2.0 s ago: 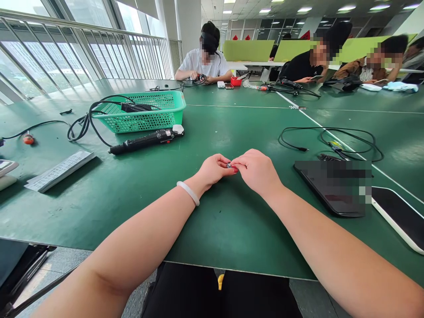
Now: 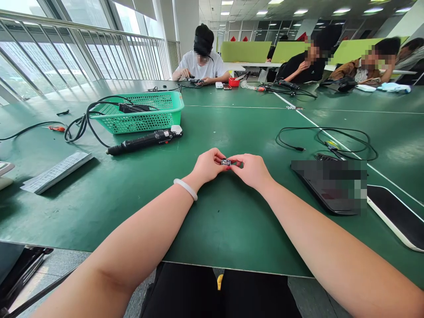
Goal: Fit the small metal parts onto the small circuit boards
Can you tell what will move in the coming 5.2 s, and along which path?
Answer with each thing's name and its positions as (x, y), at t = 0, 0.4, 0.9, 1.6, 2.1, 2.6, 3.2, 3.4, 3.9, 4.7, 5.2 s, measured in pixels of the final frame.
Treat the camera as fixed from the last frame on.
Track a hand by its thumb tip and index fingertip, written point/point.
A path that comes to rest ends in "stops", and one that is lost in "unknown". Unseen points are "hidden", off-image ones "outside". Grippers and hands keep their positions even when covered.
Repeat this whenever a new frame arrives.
small circuit board: (226, 163) (226, 161) (226, 161) (225, 159) (155, 174) (128, 191) hidden hidden hidden (232, 164) (231, 164)
left hand: (231, 170)/(223, 161) (229, 168)/(224, 161) (229, 168)/(224, 161) (232, 160)/(229, 159) (161, 178)/(161, 174) (131, 194)/(131, 189) (144, 177)/(143, 175) (196, 166)/(196, 165) (220, 155)/(224, 152) (233, 166)/(240, 159) (233, 165)/(239, 157)
right hand: (233, 166)/(226, 162) (233, 165)/(226, 161) (233, 165)/(226, 160) (228, 166)/(227, 164) (235, 164)/(231, 158) (237, 161)/(233, 158) (235, 161)/(231, 160) (234, 161)/(229, 160) (238, 168)/(231, 170) (234, 158)/(235, 155) (235, 159)/(234, 155)

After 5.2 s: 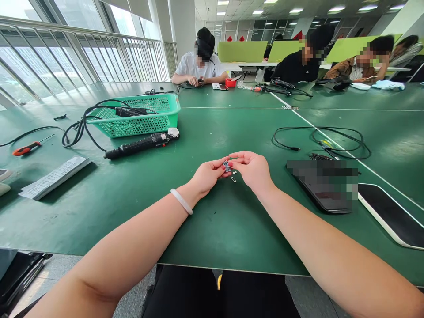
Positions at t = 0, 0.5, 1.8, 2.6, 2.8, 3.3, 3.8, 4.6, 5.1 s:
small circuit board: (227, 166) (226, 167) (222, 165) (221, 163) (223, 162) (214, 161) (220, 161) (223, 161) (216, 159)
left hand: (228, 167)/(234, 159) (230, 169)/(236, 160) (223, 165)/(224, 162) (225, 164)/(222, 163) (220, 163)/(219, 161) (214, 162)/(212, 160) (221, 163)/(221, 158) (225, 164)/(224, 158) (219, 161)/(218, 155)
right hand: (230, 162)/(229, 157) (229, 164)/(227, 161) (231, 162)/(225, 164) (225, 160)/(221, 167) (232, 153)/(222, 159) (229, 174)/(227, 178) (227, 165)/(227, 169) (228, 161)/(231, 165) (225, 169)/(226, 168)

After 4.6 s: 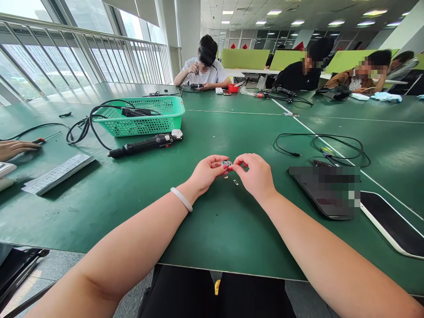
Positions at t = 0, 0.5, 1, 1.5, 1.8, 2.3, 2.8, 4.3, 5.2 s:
small circuit board: (227, 163) (220, 161) (218, 165) (219, 166) (226, 168) (228, 170) (229, 170) (214, 162) (219, 163)
tiny metal part: (226, 178) (226, 178) (228, 173) (230, 169) (231, 166) hidden hidden hidden hidden
left hand: (229, 166)/(228, 160) (222, 163)/(222, 158) (220, 167)/(221, 162) (219, 168)/(223, 163) (228, 171)/(232, 166) (233, 174)/(237, 172) (232, 173)/(237, 170) (216, 164)/(216, 158) (220, 166)/(221, 161)
right hand: (232, 164)/(235, 168) (228, 171)/(229, 171) (227, 173)/(226, 178) (227, 171)/(227, 177) (235, 165)/(233, 171) (236, 165)/(231, 173) (234, 166)/(231, 173) (237, 179)/(237, 178) (236, 170)/(231, 176)

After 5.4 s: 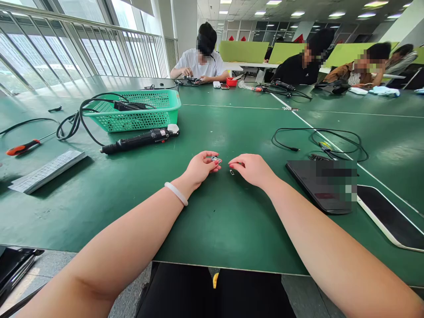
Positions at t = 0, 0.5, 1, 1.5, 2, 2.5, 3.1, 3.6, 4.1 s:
small circuit board: (216, 159) (217, 161) (218, 161) (220, 163) (220, 164) (220, 163) (221, 161) (226, 155) (224, 154)
small silver metal clip: (232, 172) (231, 171) (230, 171) (230, 163) hidden hidden hidden hidden hidden
left hand: (218, 161)/(218, 156) (220, 163)/(218, 157) (222, 164)/(219, 158) (224, 167)/(220, 160) (227, 169)/(221, 161) (227, 168)/(220, 160) (227, 167)/(220, 159) (228, 161)/(225, 153) (225, 159)/(222, 153)
right hand: (231, 166)/(228, 168) (233, 169)/(231, 173) (233, 168)/(230, 169) (235, 162)/(233, 168) (228, 161)/(222, 163) (229, 161)/(223, 168) (229, 162)/(225, 157) (231, 158)/(227, 155) (229, 157)/(224, 153)

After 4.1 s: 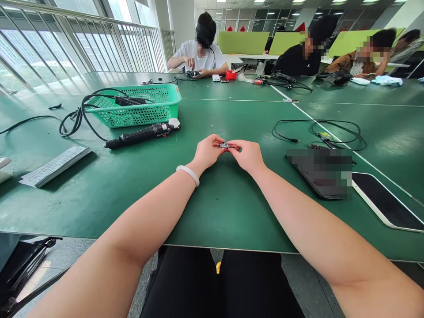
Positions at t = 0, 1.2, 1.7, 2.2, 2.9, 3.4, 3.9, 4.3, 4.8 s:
small circuit board: (225, 146) (224, 145) (198, 153) (127, 172) (136, 162) (181, 156) (219, 150) (224, 153) (227, 152)
left hand: (226, 151)/(223, 145) (230, 147)/(227, 142) (200, 156)/(199, 152) (131, 173)/(132, 174) (147, 162)/(144, 160) (229, 144)/(228, 142) (219, 149)/(221, 146) (225, 157)/(227, 148) (232, 161)/(232, 148)
right hand: (230, 149)/(225, 145) (227, 150)/(225, 149) (227, 153)/(224, 148) (232, 150)/(229, 146) (233, 149)/(228, 148) (238, 153)/(230, 153) (231, 162)/(231, 164) (233, 152)/(233, 156) (233, 148)/(230, 150)

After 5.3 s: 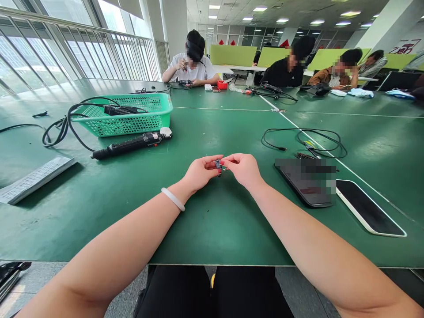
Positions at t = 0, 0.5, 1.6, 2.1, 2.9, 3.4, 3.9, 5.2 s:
left hand: (224, 173)/(225, 157) (222, 169)/(224, 159) (214, 164)/(212, 160) (216, 165)/(212, 158) (216, 172)/(212, 164) (219, 173)/(214, 165) (216, 170)/(211, 164) (216, 172)/(213, 165)
right hand: (222, 161)/(221, 163) (221, 162)/(221, 166) (231, 162)/(227, 167) (228, 158)/(218, 158) (226, 163)/(222, 168) (219, 164)/(216, 168) (223, 164)/(219, 166) (225, 162)/(220, 162)

